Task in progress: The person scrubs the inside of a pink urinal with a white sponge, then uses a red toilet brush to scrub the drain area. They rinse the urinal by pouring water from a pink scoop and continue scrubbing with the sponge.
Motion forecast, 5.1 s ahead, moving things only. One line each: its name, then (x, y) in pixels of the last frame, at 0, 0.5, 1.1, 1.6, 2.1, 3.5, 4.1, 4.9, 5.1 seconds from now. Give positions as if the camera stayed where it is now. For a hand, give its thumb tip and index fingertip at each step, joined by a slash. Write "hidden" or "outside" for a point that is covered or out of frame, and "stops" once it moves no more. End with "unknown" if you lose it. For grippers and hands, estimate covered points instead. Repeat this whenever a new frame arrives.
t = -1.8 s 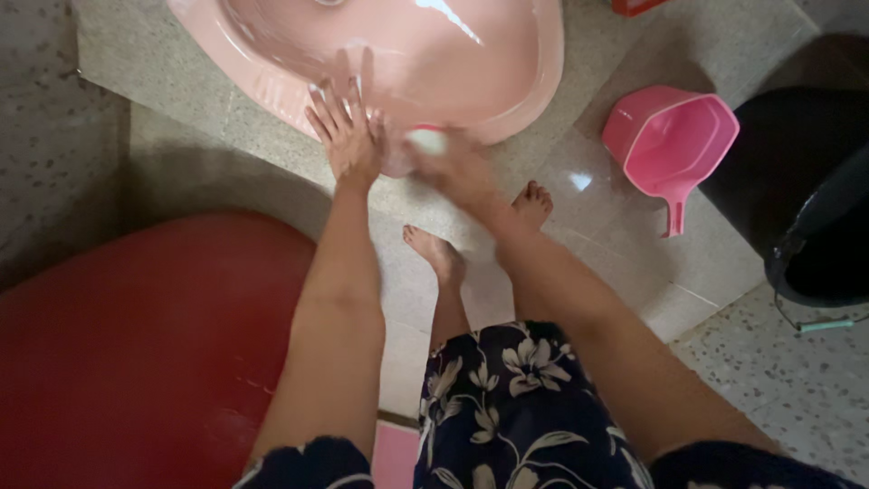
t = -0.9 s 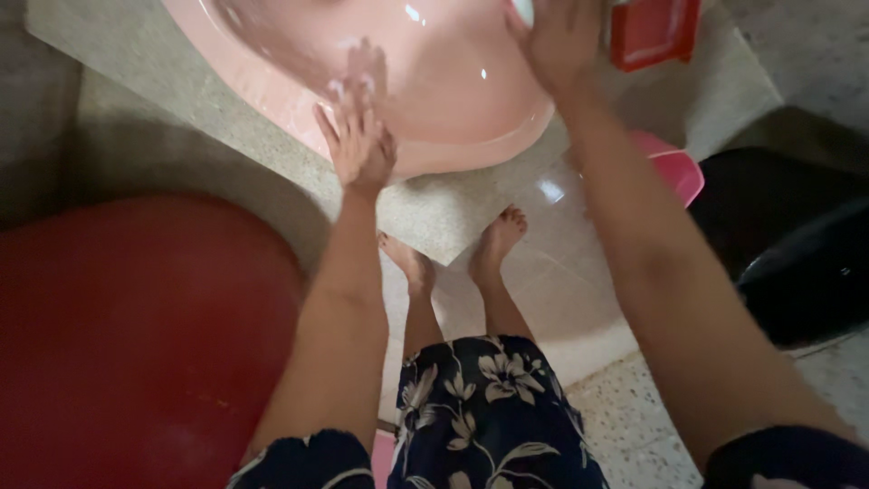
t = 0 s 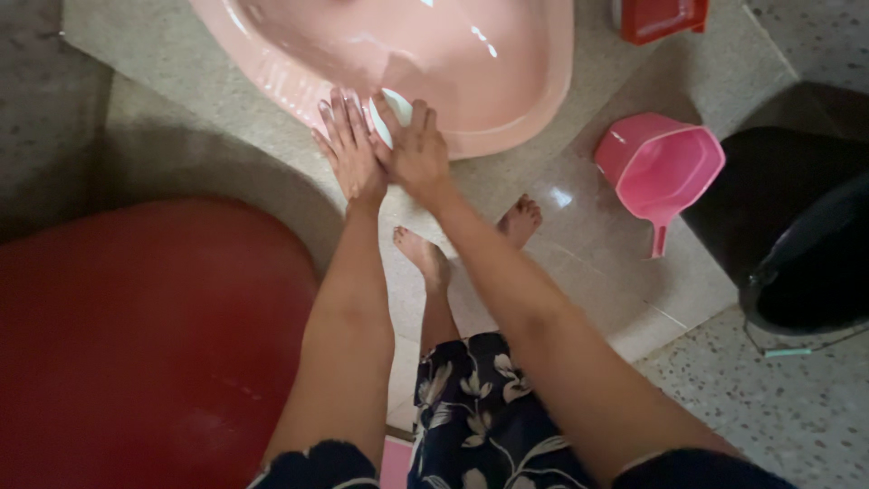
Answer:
white and pink scrub brush: (388, 115) (508, 135) (536, 86) (564, 39) (437, 123) hidden (557, 87) (391, 131) (438, 145)
left hand: (374, 138)/(348, 99) (384, 119)/(346, 85) (377, 118)/(341, 82) (381, 118)/(345, 85) (390, 125)/(355, 86) (403, 117)/(368, 78) (398, 120)/(357, 81) (361, 141)/(322, 111) (376, 127)/(331, 104)
right hand: (377, 143)/(381, 100) (498, 161)/(490, 129) outside (532, 63)/(566, 8) (414, 139)/(434, 99) outside (528, 101)/(570, 62) (372, 150)/(375, 110) (425, 163)/(421, 128)

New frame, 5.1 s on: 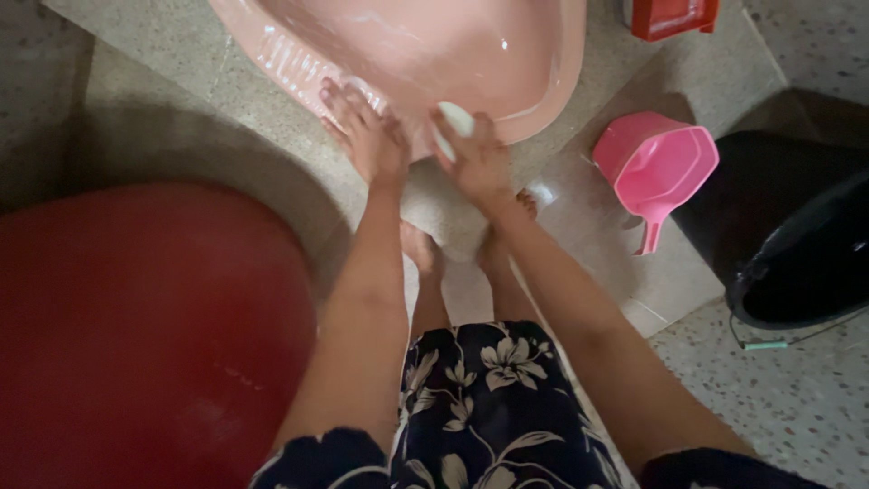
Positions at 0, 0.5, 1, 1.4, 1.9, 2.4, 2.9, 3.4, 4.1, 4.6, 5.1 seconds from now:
white and pink scrub brush: (452, 128) (593, 37) (588, 41) (585, 44) (405, 124) (506, 143) (560, 26) (533, 77) (497, 144) (433, 129) (593, 72)
left hand: (385, 107)/(340, 80) (406, 108)/(375, 63) (406, 108)/(382, 59) (407, 106)/(378, 59) (369, 99)/(343, 67) (405, 116)/(365, 74) (416, 118)/(413, 63) (416, 119)/(409, 63) (379, 104)/(337, 73) (371, 109)/(332, 80) (406, 108)/(360, 68)
right hand: (437, 146)/(436, 109) (557, 59)/(591, 10) unknown

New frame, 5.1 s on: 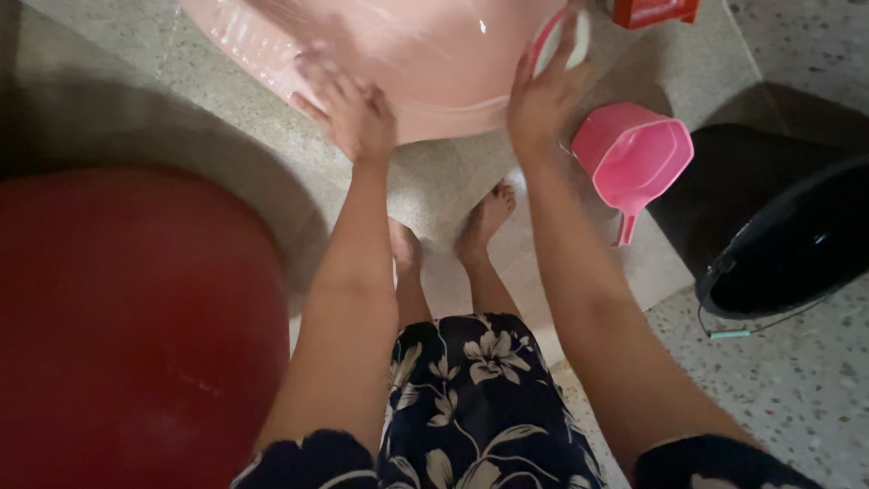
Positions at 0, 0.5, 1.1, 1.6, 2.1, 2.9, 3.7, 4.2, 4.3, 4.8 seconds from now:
white and pink scrub brush: (561, 42) (538, 56) (512, 73) (361, 103) (514, 98) outside (389, 124) (533, 103) (537, 96) (522, 101)
left hand: (371, 85)/(319, 42) (382, 93)/(344, 41) (373, 91)/(337, 43) (325, 89)/(283, 55) (374, 97)/(328, 60) (385, 103)/(345, 51) (337, 88)/(293, 60) (364, 92)/(310, 63) (364, 92)/(310, 62) (368, 99)/(318, 60)
right hand: (524, 55)/(572, 24) outside (485, 88)/(510, 40) (348, 125)/(348, 79) (482, 114)/(501, 80) outside (380, 152)/(378, 111) (502, 118)/(534, 84) (508, 110)/(541, 74) outside

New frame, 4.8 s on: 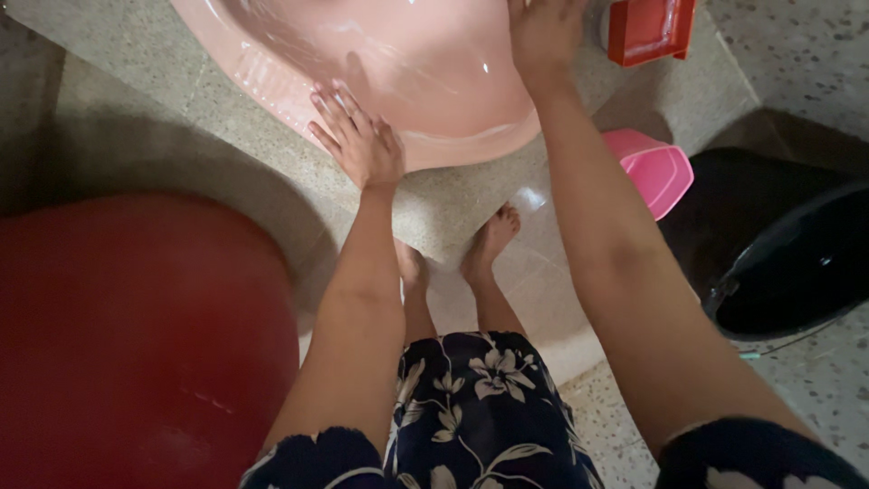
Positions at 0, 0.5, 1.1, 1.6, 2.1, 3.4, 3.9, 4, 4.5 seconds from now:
white and pink scrub brush: (527, 119) (513, 124) (416, 133) (522, 84) hidden (505, 97) (661, 34) (654, 33) (641, 23)
left hand: (381, 119)/(335, 85) (379, 118)/(342, 83) (378, 122)/(335, 95) (393, 131)/(359, 90) (391, 134)/(366, 92) (358, 115)/(304, 96) (367, 111)/(303, 85) (368, 112)/(302, 86) (521, 87)/(501, 19)
right hand: (529, 18)/outside (487, 138)/(505, 99) (394, 149)/(400, 111) (493, 95)/(523, 58) (510, 23)/outside (479, 116)/(487, 77) (630, 52)/(695, 24) (629, 47)/(685, 9) (616, 33)/(665, 5)

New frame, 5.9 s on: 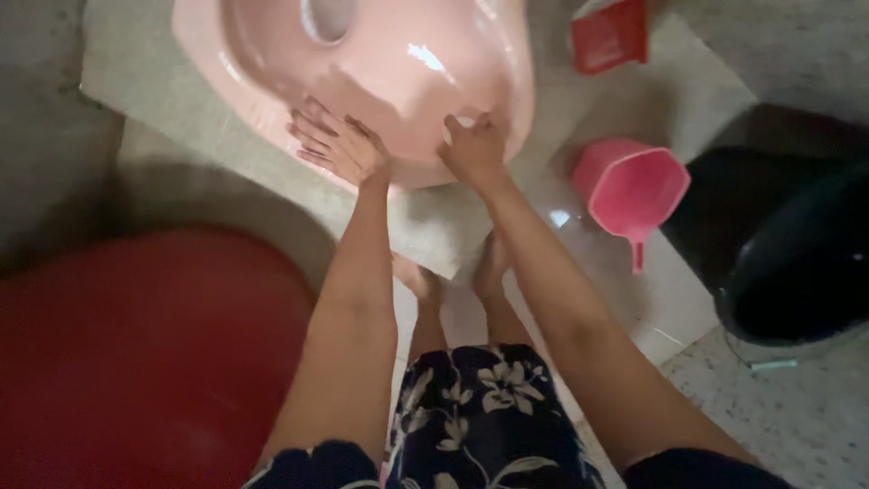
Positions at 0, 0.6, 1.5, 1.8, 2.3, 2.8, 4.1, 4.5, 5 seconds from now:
white and pink scrub brush: (464, 125) (447, 104) (434, 48) (320, 24) (415, 49) (359, 36) (432, 111) (342, 32) (429, 69)
left hand: (351, 115)/(307, 98) (297, 84)/(251, 60) (287, 79)/(232, 51) (289, 83)/(233, 55) (301, 78)/(233, 55) (297, 79)/(234, 59) (269, 83)/(223, 60) (282, 85)/(230, 61) (296, 69)/(224, 55)
right hand: (439, 146)/(446, 119) (429, 129)/(422, 100) (419, 77)/(417, 37) (315, 54)/(319, 13) (414, 68)/(395, 30) (364, 63)/(345, 18) (419, 124)/(426, 87) (338, 59)/(338, 10) (427, 83)/(414, 48)

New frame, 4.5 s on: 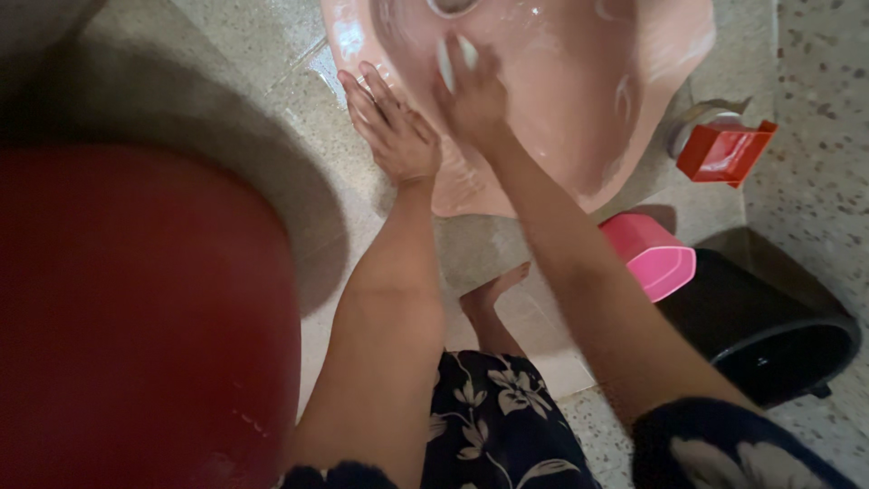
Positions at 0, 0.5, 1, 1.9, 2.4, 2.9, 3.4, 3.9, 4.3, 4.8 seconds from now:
white and pink scrub brush: (455, 60) (551, 137) (555, 74) outside (589, 175) outside (583, 100) (503, 21) (622, 5) outside
left hand: (402, 107)/(363, 67) (423, 95)/(363, 62) (424, 104)/(363, 66) (427, 31)/outside outside outside outside outside stops
right hand: (439, 84)/(458, 37) (538, 145)/(549, 115) unknown

